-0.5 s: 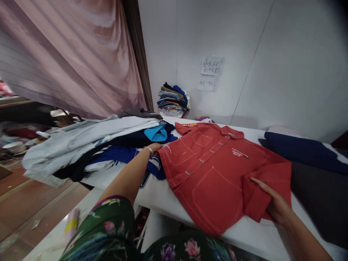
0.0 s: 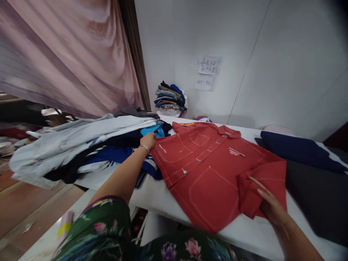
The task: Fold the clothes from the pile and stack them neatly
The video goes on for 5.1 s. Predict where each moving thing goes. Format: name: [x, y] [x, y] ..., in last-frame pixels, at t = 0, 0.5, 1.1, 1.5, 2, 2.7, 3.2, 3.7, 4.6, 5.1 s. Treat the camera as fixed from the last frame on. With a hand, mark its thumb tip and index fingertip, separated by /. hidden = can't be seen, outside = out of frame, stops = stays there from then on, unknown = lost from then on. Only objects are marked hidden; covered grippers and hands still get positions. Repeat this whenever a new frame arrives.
red button-up jacket: [206, 164] [205, 164] [205, 163] [208, 160] [212, 162] [209, 162] [206, 156] [196, 152] [197, 152] [201, 150]
left hand: [157, 143]/[157, 141] [170, 145]/[169, 143] [178, 149]/[175, 148] [232, 225]/[230, 214] [221, 217]/[221, 215] [206, 212]/[214, 198] [197, 185]/[199, 181] [182, 166]/[182, 170] [176, 163]/[174, 165] [199, 156]/[197, 157]
right hand: [257, 188]/[250, 178] [256, 187]/[250, 179] [279, 192]/[272, 182] outside outside outside outside unknown

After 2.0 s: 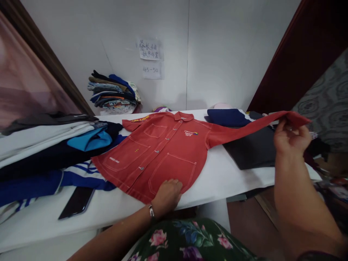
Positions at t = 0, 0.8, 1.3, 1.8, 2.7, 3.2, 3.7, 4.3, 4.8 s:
red button-up jacket: [163, 151] [160, 152] [154, 147] [149, 146] [155, 146] [156, 142] [156, 143] [155, 143] [155, 140]
left hand: [181, 194]/[181, 192] [166, 197]/[173, 181] [152, 178]/[155, 173] [135, 166]/[138, 170] [129, 166]/[129, 168] [156, 149]/[155, 150] [144, 147]/[142, 152] [151, 179]/[144, 175] [134, 157]/[137, 159]
right hand: [298, 124]/[306, 121] [296, 125]/[304, 125] [241, 80]/[245, 74] unknown

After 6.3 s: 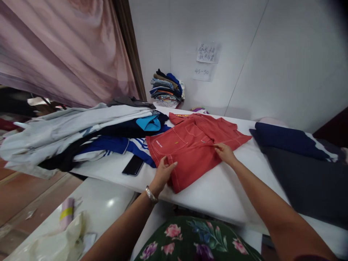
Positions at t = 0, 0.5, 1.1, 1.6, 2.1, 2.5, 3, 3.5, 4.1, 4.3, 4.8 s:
red button-up jacket: [193, 145] [193, 145] [201, 142] [211, 158] [198, 147] [190, 148] [189, 150] [187, 150] [188, 146] [186, 146] [189, 147]
left hand: [176, 161]/[170, 158] [180, 159]/[178, 152] [215, 179]/[216, 180] [234, 230]/[237, 228] [184, 168]/[178, 167] [172, 174]/[172, 171] [171, 175]/[173, 170] [173, 175]/[174, 173] [171, 173]/[172, 172] [172, 172]/[172, 172] [175, 167]/[173, 171]
right hand: [216, 149]/[212, 146] [217, 145]/[212, 140] [244, 132]/[244, 131] [257, 157]/[258, 153] [230, 131]/[229, 127] [206, 138]/[203, 133] [200, 128]/[201, 127] [203, 112]/[205, 111] [231, 85]/[239, 81] [219, 117]/[225, 115] [198, 167]/[196, 166]

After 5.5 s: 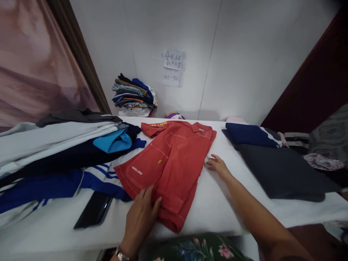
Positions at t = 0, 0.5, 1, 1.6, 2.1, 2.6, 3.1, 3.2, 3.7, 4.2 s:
red button-up jacket: [171, 164] [172, 162] [175, 162] [179, 161] [177, 158] [191, 165] [197, 170] [197, 169] [194, 172] [194, 172]
blue jacket with white stripes: [72, 183] [72, 183] [72, 183] [72, 183] [72, 183] [72, 183] [72, 183] [72, 183] [72, 183] [62, 188]
left hand: [158, 196]/[154, 187] [172, 229]/[178, 201] [171, 227]/[181, 203] [167, 222]/[178, 198] [159, 201]/[172, 190] [218, 215]/[224, 206] [231, 227]/[231, 216] [234, 234]/[231, 219] [169, 176]/[165, 171] [154, 181]/[154, 173]
right hand: [208, 160]/[209, 155] [198, 147]/[202, 143] [199, 149]/[201, 145] [183, 198]/[178, 195] [198, 161]/[192, 164] [215, 144]/[214, 138] [216, 158]/[216, 148] [210, 169]/[208, 158] [206, 184]/[204, 172] [204, 191]/[203, 179]

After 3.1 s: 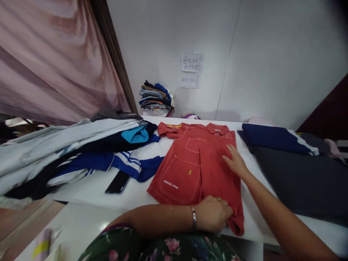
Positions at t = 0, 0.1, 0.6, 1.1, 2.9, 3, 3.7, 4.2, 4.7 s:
blue jacket with white stripes: [104, 162] [104, 162] [104, 162] [100, 163] hidden [84, 164] [96, 160] stops
left hand: [227, 224]/[229, 214] [229, 231]/[229, 217] [174, 167]/[172, 163] [162, 169]/[163, 163] unknown
right hand: [223, 157]/[225, 147] [215, 167]/[215, 156] [209, 180]/[209, 169] [207, 187]/[208, 176] [204, 179]/[205, 170] [204, 179]/[204, 170] [224, 170]/[221, 163] [239, 208]/[234, 199] [233, 178]/[232, 167]

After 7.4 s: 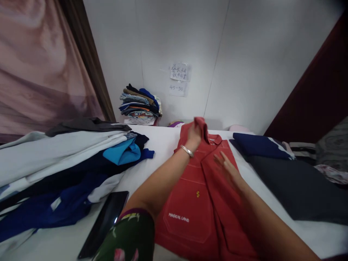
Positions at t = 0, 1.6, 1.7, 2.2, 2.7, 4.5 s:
red button-up jacket: [204, 185] [229, 194] [229, 193] [248, 205] [240, 200] [218, 172]
left hand: [202, 123]/[205, 125] [227, 200]/[225, 189] [230, 202]/[226, 192] [216, 183]/[219, 189] [208, 175]/[215, 183] [209, 182]/[214, 186]
right hand: [223, 161]/[219, 151] [254, 102]/[248, 103] [250, 109]/[248, 106] [236, 151]/[229, 143] [211, 218]/[205, 213] [202, 141]/[201, 138]

